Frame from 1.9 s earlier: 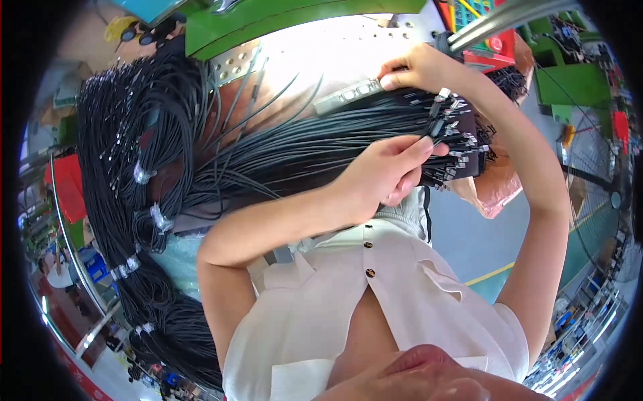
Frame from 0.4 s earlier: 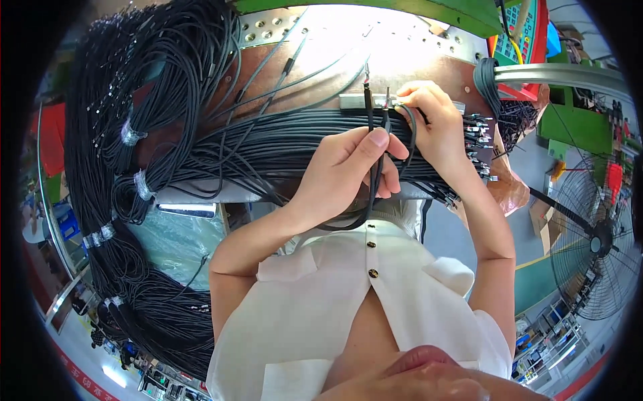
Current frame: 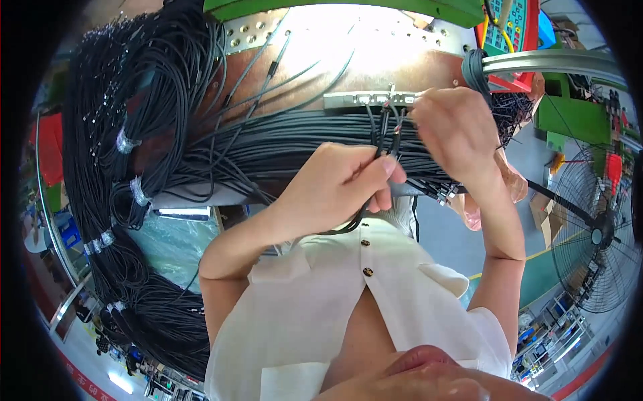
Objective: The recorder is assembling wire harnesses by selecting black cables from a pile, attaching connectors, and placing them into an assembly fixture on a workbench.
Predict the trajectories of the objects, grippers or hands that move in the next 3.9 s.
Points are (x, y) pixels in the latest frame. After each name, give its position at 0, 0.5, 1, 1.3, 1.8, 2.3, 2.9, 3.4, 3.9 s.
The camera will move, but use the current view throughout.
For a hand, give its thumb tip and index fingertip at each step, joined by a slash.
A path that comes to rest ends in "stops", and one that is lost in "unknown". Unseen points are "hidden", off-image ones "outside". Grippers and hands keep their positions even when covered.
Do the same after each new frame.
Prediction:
slotted metal fixture bar: (384, 99) (387, 98) (383, 100) (381, 100) (383, 99) (386, 100) (386, 100) (386, 100) (338, 10)
bunch of black cables: (251, 98) (251, 98) (251, 98) (251, 98) (313, 72) (318, 65) (342, 82) hidden hidden
bunch of black cables: (374, 180) (363, 173) (388, 175) (400, 171) (392, 178) (392, 178) (392, 178) (392, 178) (372, 136)
left hand: (393, 162)/(396, 184) (333, 93)/(360, 76) (410, 116)/(429, 151) (385, 129)/(381, 132) outside outside/(370, 1) (362, 30)/(381, 48) (75, 107)/(94, 106) (379, 84)/(395, 114)
right hand: (418, 126)/(414, 112) (414, 101)/(420, 95) (428, 106)/(426, 93) (432, 104)/(433, 95) (431, 106)/(430, 95) outside outside (384, 43)/(385, 19) (378, 13)/(366, 3)

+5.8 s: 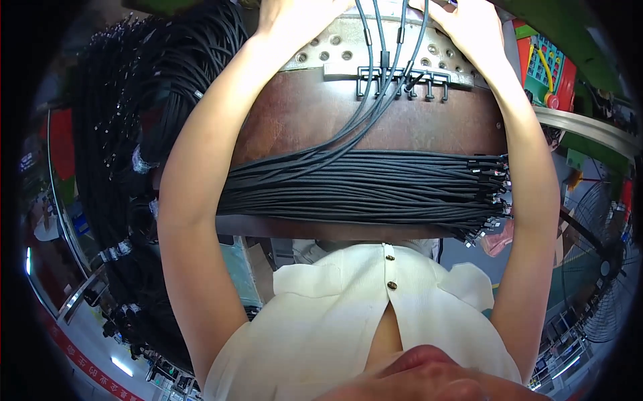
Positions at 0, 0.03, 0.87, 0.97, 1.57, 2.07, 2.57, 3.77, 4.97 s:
slotted metal fixture bar: (398, 76) (398, 76) (398, 76) (398, 76) (398, 76) (398, 76) (442, 126) (413, 167) (400, 170)
bunch of black cables: hidden hidden hidden hidden hidden hidden hidden (394, 221) (385, 232)
black plastic comb-shaped runner: (404, 84) (404, 84) (404, 84) (404, 84) (404, 84) (404, 84) (469, 96) hidden hidden
left hand: outside outside (278, 223)/(277, 215) (278, 223)/(274, 212) (283, 203)/(276, 192) (448, 238)/(463, 186) (316, 160)/(312, 145) (405, 191)/(423, 198) (401, 201)/(412, 224)
right hand: (425, 4)/(440, 14) outside/(439, 2) (476, 222)/(470, 212) (459, 221)/(465, 208) (462, 208)/(472, 193) (423, 98)/(431, 56) (474, 99)/(483, 91) (429, 184)/(418, 165) (432, 143)/(429, 136)

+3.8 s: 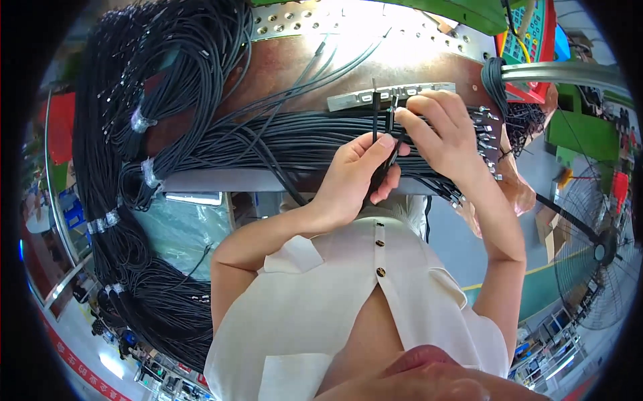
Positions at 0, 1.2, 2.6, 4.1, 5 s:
slotted metal fixture bar: (390, 96) (379, 96) (384, 90) (381, 88) (413, 91)
bunch of black cables: (291, 92) (291, 92) (291, 92) (311, 83) (368, 83)
bunch of black cables: (378, 170) (368, 175) (384, 161) (397, 170) (397, 170)
left hand: (387, 136)/(406, 148) (383, 138)/(394, 164) (362, 91)/(390, 110) outside (384, 44)/(385, 67)
right hand: (410, 134)/(398, 110) (411, 95)/(406, 84) (429, 98)/(422, 90) (436, 98)/(434, 96) (419, 7)/outside

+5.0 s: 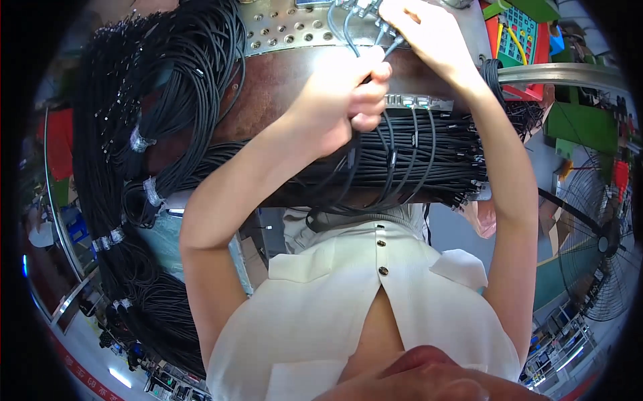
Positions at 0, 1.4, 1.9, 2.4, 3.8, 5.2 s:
slotted metal fixture bar: (370, 10) (375, 50) stops
slotted metal fixture bar: (407, 101) (360, 88) hidden hidden hidden hidden
bunch of black cables: (394, 180) (389, 171) (313, 71) (324, 83) stops
black plastic comb-shaped runner: hidden (373, 55) (373, 55) (373, 55) (373, 55) (441, 95)
left hand: (375, 55)/(378, 79) (357, 105)/(363, 92) outside outside (271, 203)/(270, 192) (307, 138)/(305, 122)
right hand: (408, 15)/(392, 3) (410, 90)/(400, 74) outside outside (463, 174)/(471, 159) (461, 97)/(465, 84)

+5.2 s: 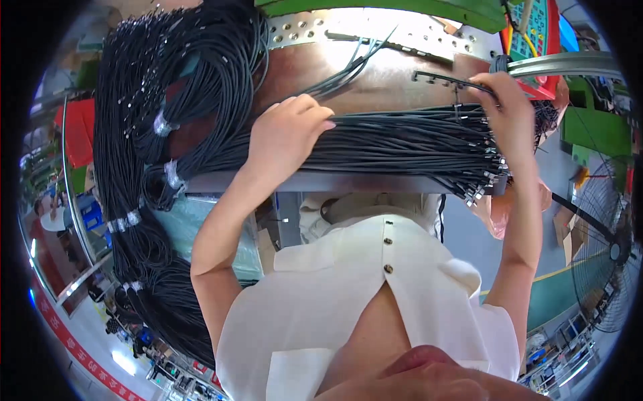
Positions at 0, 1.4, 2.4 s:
slotted metal fixture bar: (392, 46) (392, 46) (404, 108)
bunch of black cables: hidden (397, 158) (366, 165)
left hand: (327, 126)/(326, 110) (401, 126)/(411, 140) (361, 123)/(382, 131)
right hand: (476, 93)/(480, 81) (447, 128)/(440, 104) (398, 109)/(390, 106)

